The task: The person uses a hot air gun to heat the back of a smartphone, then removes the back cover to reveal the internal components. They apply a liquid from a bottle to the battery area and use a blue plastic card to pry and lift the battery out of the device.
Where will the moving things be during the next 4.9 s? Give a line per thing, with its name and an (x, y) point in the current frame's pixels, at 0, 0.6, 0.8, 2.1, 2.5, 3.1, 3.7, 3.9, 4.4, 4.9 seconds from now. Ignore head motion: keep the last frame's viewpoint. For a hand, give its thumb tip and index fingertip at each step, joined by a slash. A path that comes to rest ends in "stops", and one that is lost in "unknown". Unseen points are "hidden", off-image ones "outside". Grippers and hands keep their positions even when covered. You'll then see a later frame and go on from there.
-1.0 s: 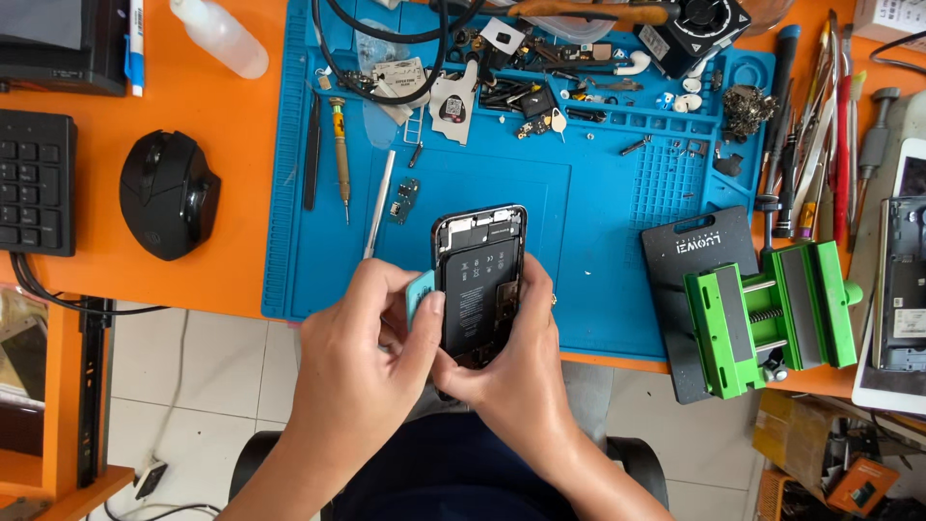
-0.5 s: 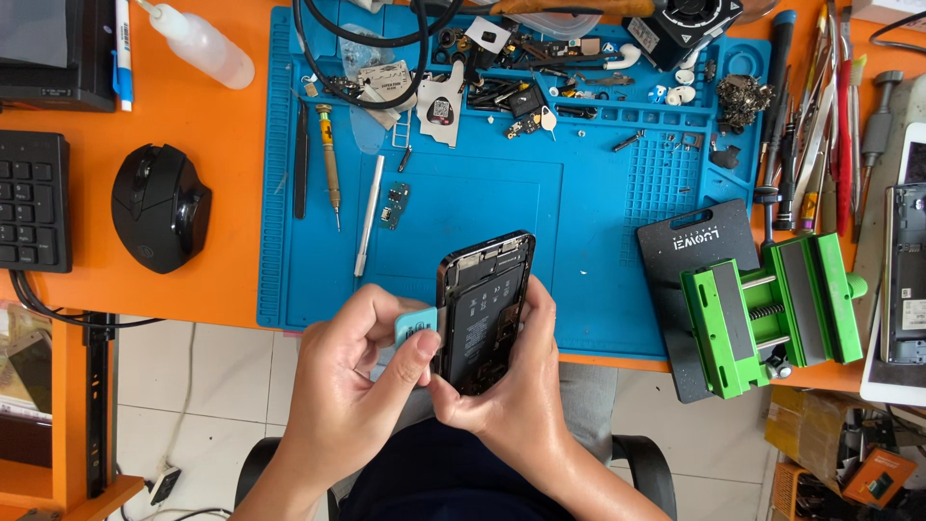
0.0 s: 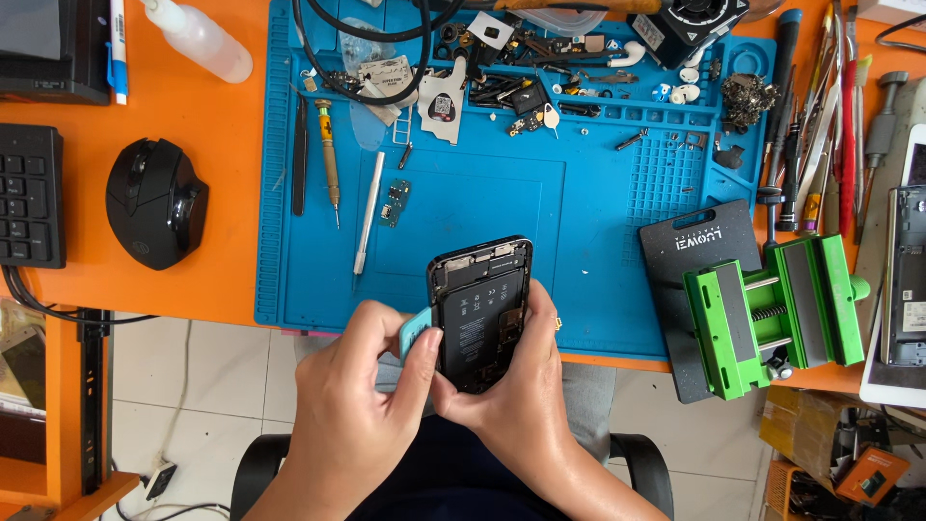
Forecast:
opened black smartphone: (479, 318) (473, 321) (471, 321) (506, 258) (496, 280) (494, 280) (502, 281) stops
light blue pry card: (415, 331) (412, 331) (411, 329) (288, 181) (249, 167) stops
black L-shaped phone battery: (476, 323) (473, 324) (472, 321) (502, 265) (491, 290) (495, 293) (501, 297) (512, 302) (502, 299) (498, 295)
left hand: (433, 345)/(410, 353) (426, 348)/(395, 362) (423, 346)/(399, 358) (287, 188)/(267, 210) (462, 306)/(463, 274) (473, 303)/(481, 289) (483, 280)/(494, 273) (491, 300)/(502, 290) (478, 326)/(489, 309) (470, 324)/(479, 314)
right hand: (429, 371)/(520, 288) (431, 394)/(495, 284) (441, 390)/(498, 282) (499, 327)/(539, 216) (516, 328)/(490, 230) (511, 332)/(494, 239) (511, 330)/(492, 236) (513, 330)/(498, 225) (524, 337)/(540, 252) (529, 336)/(541, 262)

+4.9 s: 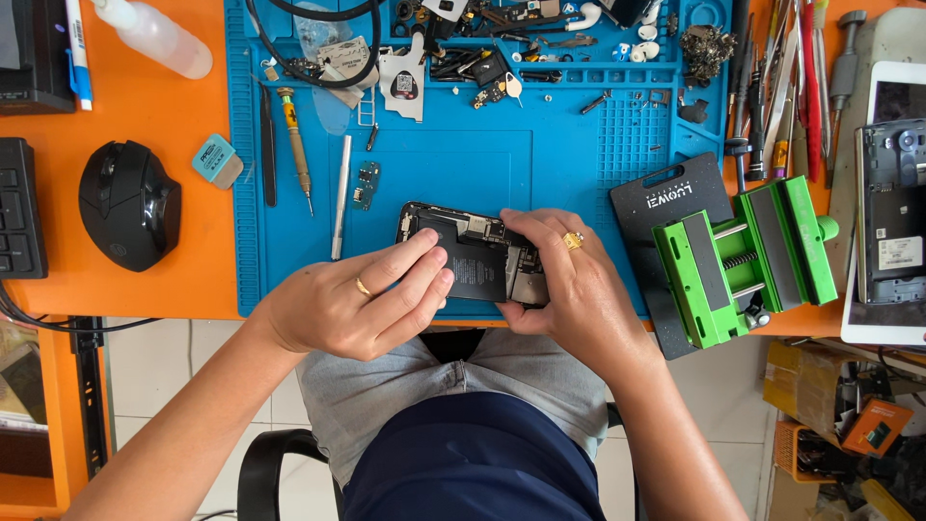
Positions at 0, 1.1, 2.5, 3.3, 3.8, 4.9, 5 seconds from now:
opened black smartphone: (476, 255) (466, 261) (453, 339) (452, 343) (451, 344) (469, 330) (485, 315)
black L-shaped phone battery: (464, 262) (220, 253) (174, 118) stops
left hand: (441, 294)/(449, 283) (192, 288)/(187, 257) (458, 305)/(475, 309) (468, 291)/(456, 310) (466, 315)/(472, 317) (355, 293)/(375, 304) (338, 350)/(357, 349)
right hand: (507, 306)/(510, 230) (501, 318)/(510, 238) (511, 284)/(451, 222) (500, 284)/(444, 231) (506, 285)/(444, 226) (517, 276)/(461, 217) (541, 264)/(486, 204)

